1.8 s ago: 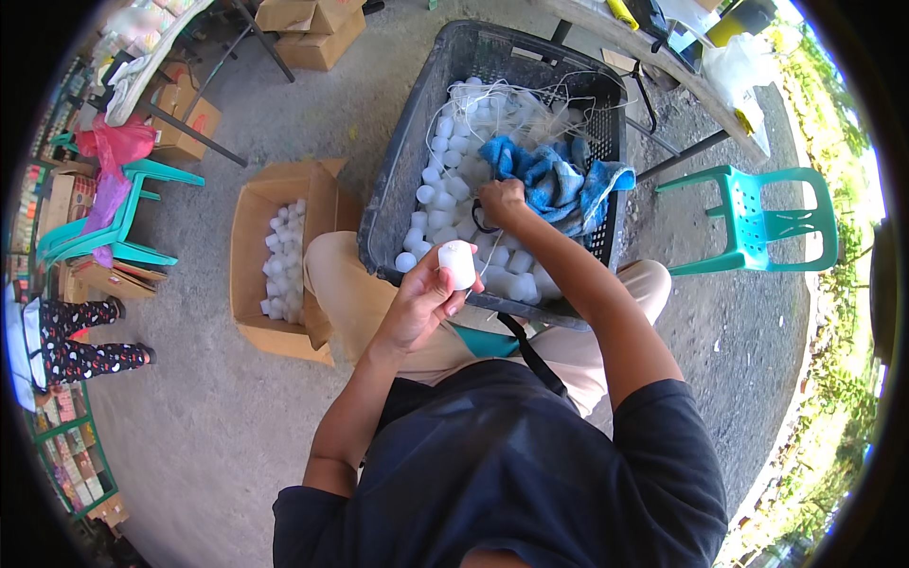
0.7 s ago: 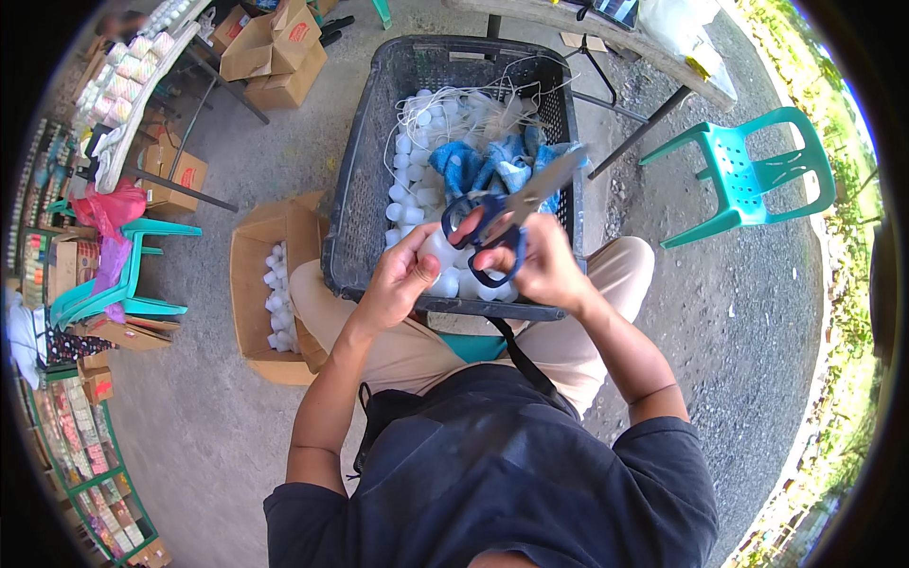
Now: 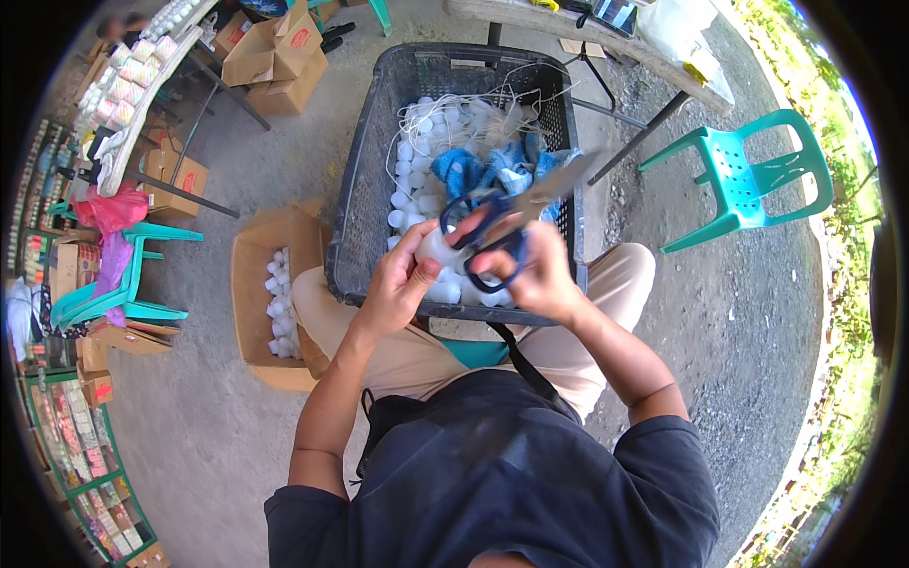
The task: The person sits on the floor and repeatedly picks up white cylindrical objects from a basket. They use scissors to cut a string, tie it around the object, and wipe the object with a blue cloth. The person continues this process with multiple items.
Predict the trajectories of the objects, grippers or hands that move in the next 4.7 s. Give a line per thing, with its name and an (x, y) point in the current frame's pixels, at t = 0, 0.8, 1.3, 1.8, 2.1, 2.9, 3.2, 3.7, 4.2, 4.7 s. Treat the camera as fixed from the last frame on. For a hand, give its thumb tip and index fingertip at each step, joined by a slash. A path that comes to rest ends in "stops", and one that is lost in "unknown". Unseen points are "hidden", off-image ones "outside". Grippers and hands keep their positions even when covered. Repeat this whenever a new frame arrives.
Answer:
white cylindrical candle: (439, 248) (438, 252) (438, 259) (445, 260) (456, 260) (457, 265) (459, 264) (454, 266) (448, 262) (450, 257)
blue-handled scissors: (507, 220) (524, 232) (535, 238) (491, 262) hidden hidden hidden hidden hidden (476, 262)
white wick string: hidden hidden (447, 237) hidden hidden hidden hidden hidden (420, 287) (469, 236)
left hand: (439, 260)/(441, 229) (443, 262)/(442, 221) (444, 279)/(439, 233) (448, 285)/(450, 236) (452, 282)/(458, 237) (451, 283)/(463, 258) (458, 281)/(466, 255) (463, 282)/(463, 249) (463, 278)/(450, 253) (459, 270)/(451, 249)
right hand: (473, 261)/(468, 223) (472, 273)/(475, 234) (475, 293)/(487, 241) (505, 266)/(510, 256) (471, 281)/(460, 241) (469, 280)/(463, 252) (474, 275)/(464, 255) (469, 277)/(472, 260) (480, 259)/(481, 245) (485, 248)/(475, 224)

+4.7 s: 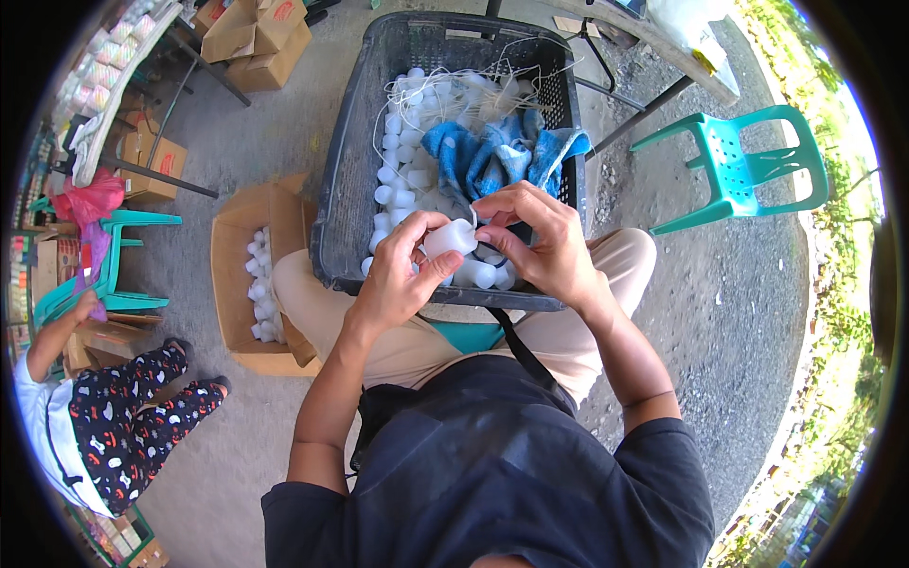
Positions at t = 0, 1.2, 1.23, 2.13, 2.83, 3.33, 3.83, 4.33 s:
white cylindrical candle: (450, 240) (450, 238) (450, 238) (435, 228) (438, 206) (376, 168) (379, 213) (420, 220)
blue-handled scissors: (486, 254) (486, 254) (486, 254) (486, 254) (486, 254) (486, 254) (476, 230) (584, 174)
white wick string: (473, 217) (457, 212) (456, 212) (453, 213) hidden hidden hidden hidden
left hand: (462, 254)/(451, 231) (462, 210)/(463, 214) (462, 210)/(462, 214) (461, 218)/(454, 215) (419, 190)/(426, 168) (373, 187)/(391, 150) (385, 229)/(373, 195) (431, 238)/(419, 198)
right hand: (490, 231)/(481, 205) (483, 212)/(486, 206) (482, 213)/(485, 206) (474, 220)/(478, 213) (448, 224)/(462, 206) (447, 195)/(451, 192) (467, 230)/(459, 211) (484, 218)/(499, 148)

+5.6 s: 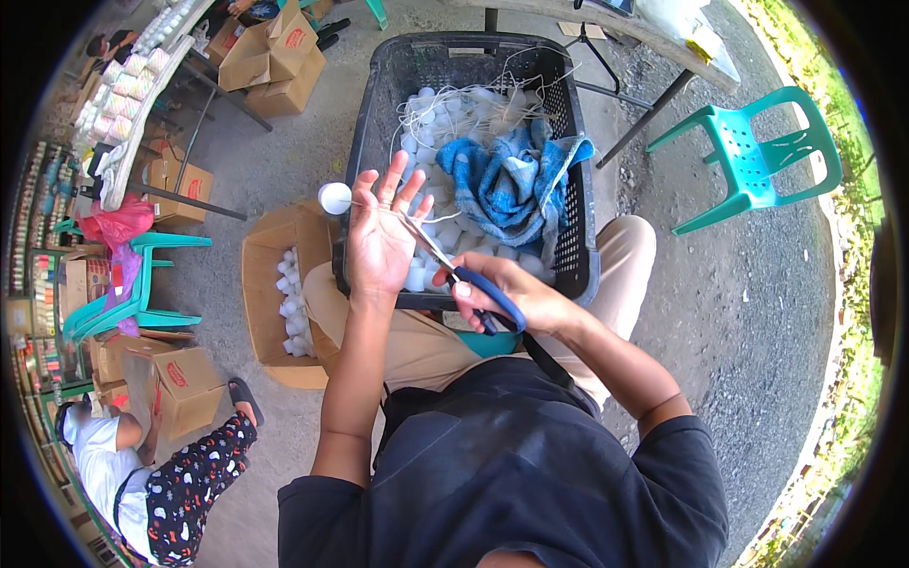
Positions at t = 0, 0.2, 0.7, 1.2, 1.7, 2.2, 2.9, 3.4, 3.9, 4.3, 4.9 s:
white cylindrical candle: (335, 197) (365, 209) (433, 236) (380, 202) (371, 216) (290, 304) hidden hidden hidden hidden hidden
blue-handled scissors: (460, 277) (450, 267) (476, 235) (490, 232) (451, 267) (471, 263) stops
blue cloth: (511, 179) (511, 179) (511, 179) (511, 179) (511, 179) (511, 179) (505, 157) (524, 161) (532, 127) (501, 171) (498, 165)
white wick string: (439, 219) (440, 218) (436, 256) (430, 214) (404, 203) (387, 241) stops
left hand: (353, 189)/(379, 171) (363, 199)/(396, 209) (446, 271)/(432, 272) (382, 203)/(380, 180) (363, 219)/(354, 193) (304, 301)/(303, 299) (429, 190)/(429, 181) (432, 208)/(428, 187) (464, 135)/(449, 100) (487, 144)/(461, 115) (431, 123)/(449, 136)
right hand: (453, 285)/(441, 280) (442, 270)/(431, 265) (451, 245)/(457, 224) (455, 258)/(459, 221) (443, 265)/(439, 274) (490, 265)/(485, 250) (522, 98)/(528, 100) (533, 129)/(519, 123) (526, 130)/(507, 110) (488, 129)/(478, 114) (469, 165)/(465, 155)

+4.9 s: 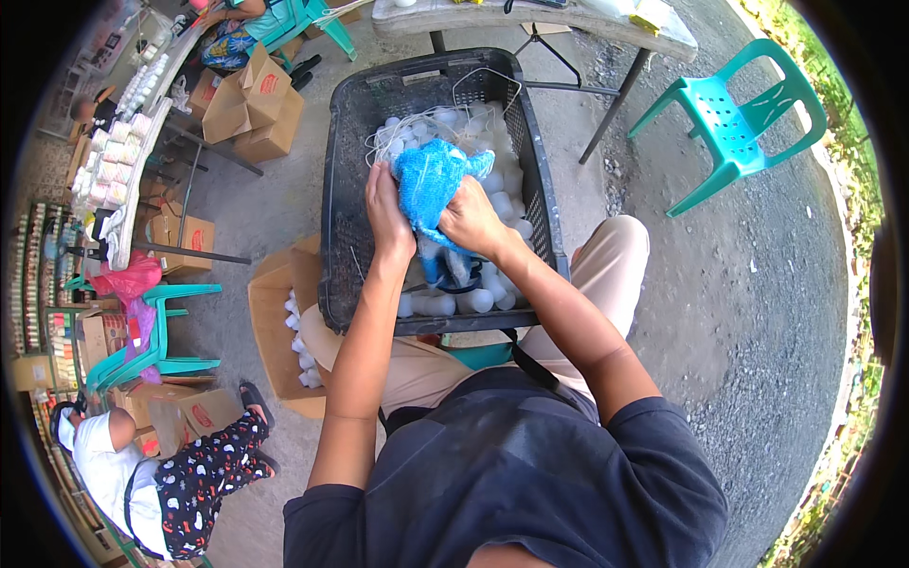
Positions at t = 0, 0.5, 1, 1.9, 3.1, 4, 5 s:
blue cloth: (439, 196) (443, 201) (454, 158) stops
white cylindrical candle: (414, 168) (409, 183) (338, 121) (331, 235) (371, 238) (379, 257) (402, 223)
white wick string: hidden hidden hidden (369, 228) (389, 233) (395, 239) (425, 202)
left hand: (382, 163)/(401, 171) (398, 156)/(422, 156) (310, 106)/(347, 104) (302, 233)/(321, 221) (355, 232)/(361, 223) (389, 240)/(392, 232) (385, 188)/(398, 196)
right hand: (420, 198)/(417, 188) (435, 190)/(424, 180) (454, 104)/(457, 97) (372, 229)/(377, 225) (399, 239)/(395, 231) (405, 244)/(410, 238) outside

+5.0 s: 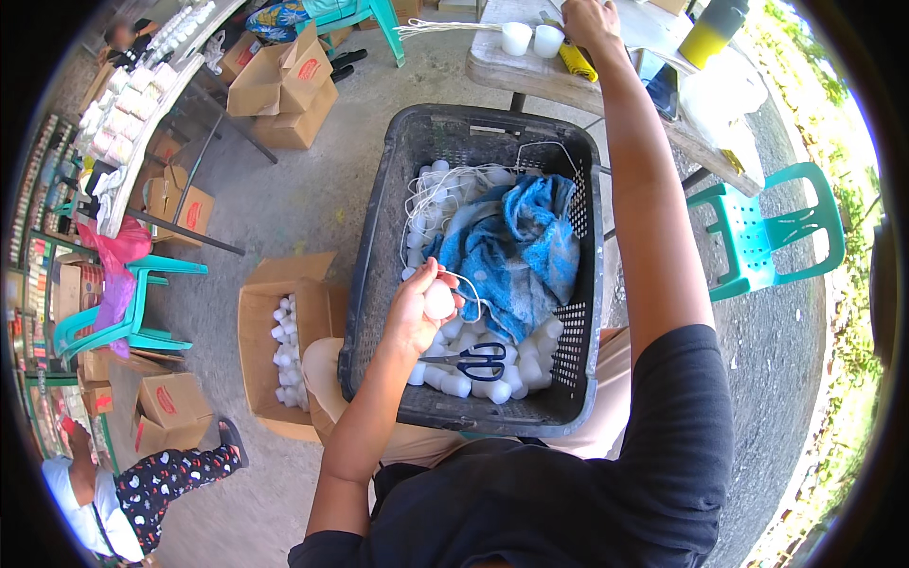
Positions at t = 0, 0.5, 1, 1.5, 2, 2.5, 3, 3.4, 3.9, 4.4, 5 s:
white cylindrical candle: (439, 302) (418, 289) (422, 283) (421, 283) (466, 297) (373, 272) (381, 278) (409, 266) (420, 280) (423, 319) (399, 379)
white wick string: (467, 287) (454, 284) (455, 281) (453, 281) hidden hidden hidden hidden (486, 312) (453, 332) (460, 380)
left hand: (428, 259)/(440, 271) (402, 259)/(414, 267) (401, 254)/(417, 260) (398, 251)/(411, 257) (449, 259)/(465, 265) (339, 258)/(360, 254) (342, 244)/(362, 242) (378, 250)/(398, 241) (396, 257)/(426, 255) (404, 301)/(421, 296) (372, 360)/(388, 349)
right hand: (569, 14)/(569, 17) (583, 240)/(560, 231) (587, 348)/(572, 338) (586, 349)/(572, 342) (499, 340)/(499, 328) (639, 292)/(637, 290) (524, 117)/(521, 103) (520, 263)/(520, 254) (499, 306)/(497, 309) (457, 337)/(465, 335) (491, 396)/(502, 394)

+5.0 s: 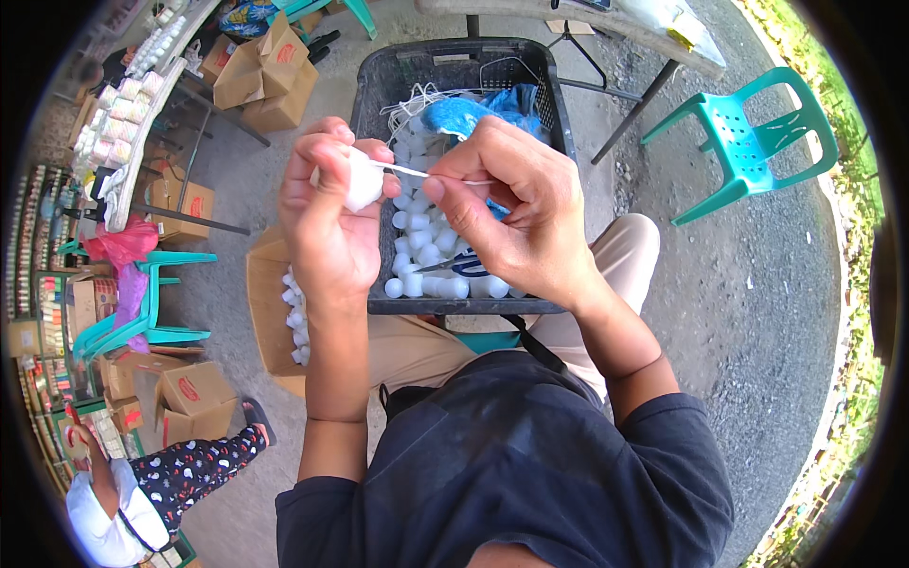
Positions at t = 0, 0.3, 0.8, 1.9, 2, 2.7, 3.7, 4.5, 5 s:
white cylindrical candle: (354, 179) (405, 199) (405, 210) (427, 214) (428, 215) (448, 227) (457, 234) (454, 247) (444, 247)
white wick string: (408, 170) (443, 214) (446, 217) (452, 232) (451, 230) hidden (470, 212) (461, 217) (462, 215)
left hand: (327, 156)/(342, 151) (369, 181)/(393, 166) (375, 192)/(394, 174) (425, 213)/(430, 191) (425, 213)/(429, 191) (466, 229)/(463, 204) (455, 210)/(465, 213) (453, 212)/(457, 217) (456, 213)/(453, 220)
right hand: (442, 189)/(453, 186) (461, 227)/(471, 224) (468, 229)/(475, 223) (458, 243)/(467, 207) (457, 242)/(466, 206) (476, 206)/(451, 200) (484, 206)/(488, 205) (472, 218)/(475, 211) (468, 219)/(473, 218)

